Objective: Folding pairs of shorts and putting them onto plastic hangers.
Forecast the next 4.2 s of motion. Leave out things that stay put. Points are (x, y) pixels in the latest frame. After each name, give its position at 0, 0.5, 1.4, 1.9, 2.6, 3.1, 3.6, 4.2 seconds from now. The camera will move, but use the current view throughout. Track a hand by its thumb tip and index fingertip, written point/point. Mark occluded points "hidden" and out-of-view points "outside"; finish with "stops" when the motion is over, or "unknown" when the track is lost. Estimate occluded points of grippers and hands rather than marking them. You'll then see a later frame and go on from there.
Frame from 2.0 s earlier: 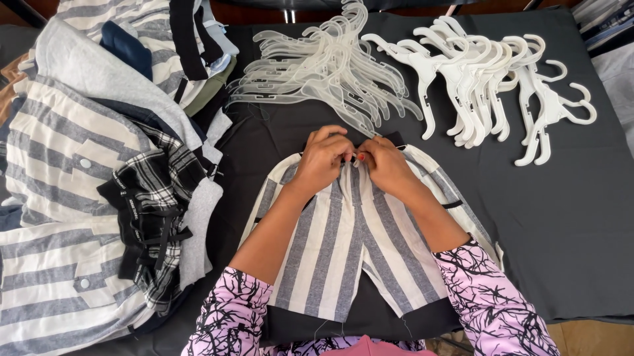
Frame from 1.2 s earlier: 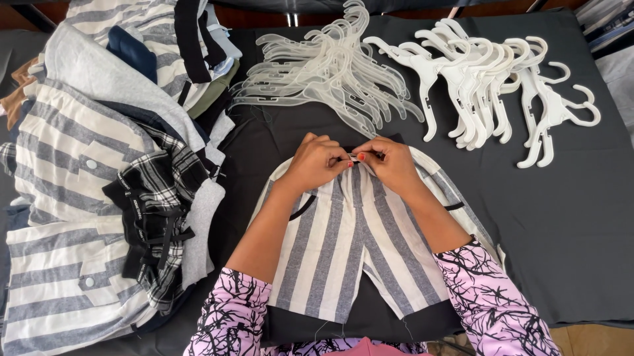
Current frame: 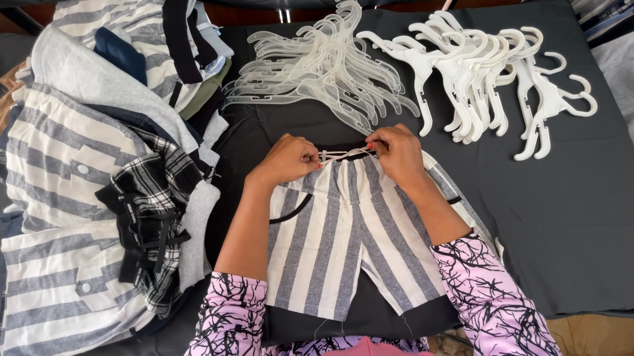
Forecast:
left hand: (319, 167)/(308, 169) (319, 159)/(317, 164) (327, 216)/(324, 181) (335, 273)/(337, 235) (348, 223)/(344, 182) (305, 207)/(299, 181) (314, 163)/(313, 143) (317, 163)/(322, 158)
right hand: (370, 145)/(369, 143) (375, 133)/(372, 130) (391, 190)/(397, 161) (388, 247)/(389, 209) (347, 210)/(346, 176) (398, 202)/(407, 170) (388, 233)/(380, 216) (337, 118)/(346, 96)

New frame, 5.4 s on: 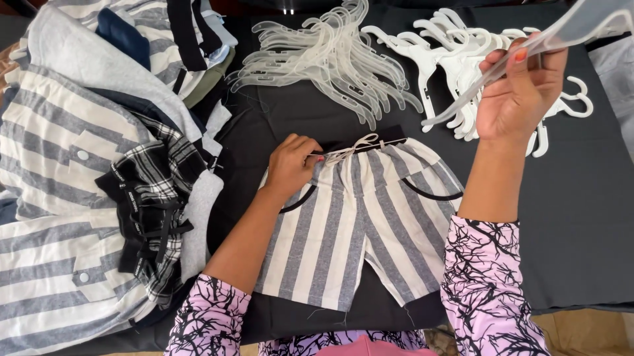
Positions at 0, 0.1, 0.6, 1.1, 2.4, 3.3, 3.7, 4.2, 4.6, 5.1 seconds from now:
grey and white striped shorts: (361, 218) (359, 216) (359, 221) (355, 223) (353, 221) (362, 220) (366, 208) (362, 217) (355, 218) (376, 206)
clear plastic hanger: (580, 25) (583, 24) (559, 41) (548, 56) (533, 63) (403, 103) (433, 103) (394, 126) (385, 127) (440, 113)
left hand: (313, 156)/(317, 154) (313, 156)/(318, 154) (322, 164)/(326, 159) (324, 169)/(339, 170) (316, 180)/(337, 183) (307, 161)/(322, 160) (308, 153)/(297, 151) (305, 145)/(301, 146) (301, 146)/(292, 148) (318, 182)/(309, 178)
right hand: (512, 48)/(532, 37) (513, 52)/(540, 34) (538, 54)/(550, 48) (528, 58)/(535, 55) (503, 70)/(504, 56) (414, 113)/(421, 101) (444, 111)/(455, 103) (411, 138)/(398, 137) (406, 153)/(392, 133) (450, 130)/(449, 126)

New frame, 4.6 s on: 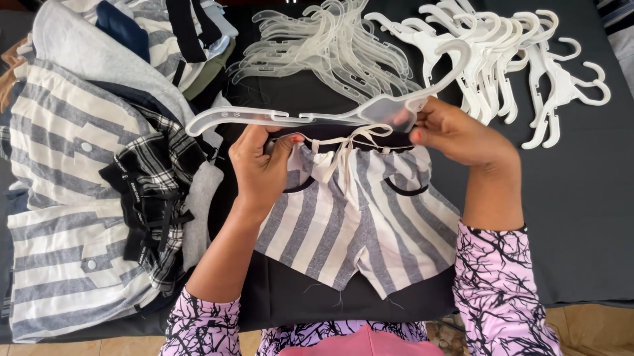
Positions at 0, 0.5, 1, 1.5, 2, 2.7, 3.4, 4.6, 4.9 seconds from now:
grey and white striped shorts: (357, 206) (378, 194) (396, 212) (400, 218) (407, 216) (387, 182) (365, 156) (366, 145) (373, 140)
clear plastic hanger: (386, 111) (448, 94) (508, 136) (506, 148) (488, 155) (412, 107) (390, 91) (386, 81) (409, 73)
left hand: (301, 132)/(292, 134) (319, 170)/(309, 165) (320, 217)/(292, 200) (316, 200)/(290, 203) (318, 169)/(292, 176) (378, 107)/(359, 110) (315, 121)/(302, 114) (302, 112)/(290, 108) (273, 108)/(282, 100)
right hand: (409, 139)/(395, 119) (456, 115)/(456, 110) (519, 152)/(520, 139) (514, 166)/(515, 158) (506, 173)/(498, 168) (428, 131)/(440, 118) (465, 105)/(467, 105) (452, 111)/(477, 113) (474, 98)/(498, 102)

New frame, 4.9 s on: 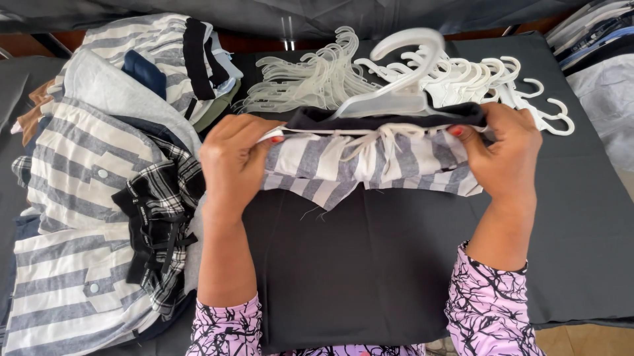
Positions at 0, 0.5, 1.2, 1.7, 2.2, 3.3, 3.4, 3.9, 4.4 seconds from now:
grey and white striped shorts: (365, 158) (378, 140) (370, 156) (358, 144) (360, 152) (374, 166) (374, 167) (359, 167) (379, 165)
clear plastic hanger: (391, 101) (439, 65) (391, 84) (352, 74) (373, 85) (381, 103) (378, 103) (362, 116) (380, 109)
left hand: (278, 130)/(286, 124) (268, 137)/(258, 99) (298, 132)/(292, 112) (274, 122)/(256, 122) (294, 125)/(275, 125) (314, 137)/(307, 126) (312, 136)/(306, 125) (292, 126)/(297, 124) (311, 139)/(309, 128)
right hand: (449, 121)/(470, 125) (489, 104)/(506, 114) (455, 116)/(489, 140) (446, 138)/(470, 88) (446, 128)/(492, 70) (460, 122)/(472, 134) (452, 132)/(467, 134) (433, 141)/(444, 139) (473, 122)/(472, 119)

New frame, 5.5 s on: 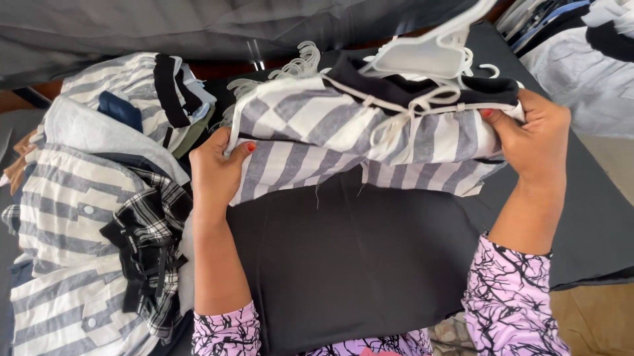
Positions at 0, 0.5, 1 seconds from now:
grey and white striped shorts: (371, 136) (409, 131) (510, 117)
clear plastic hanger: (424, 56) (469, 40) (584, 29)
left hand: (251, 141)/(235, 157) (276, 155)/(262, 163) (362, 122)/(364, 114)
right hand: (490, 102)/(492, 102) (519, 105)/(523, 102) outside

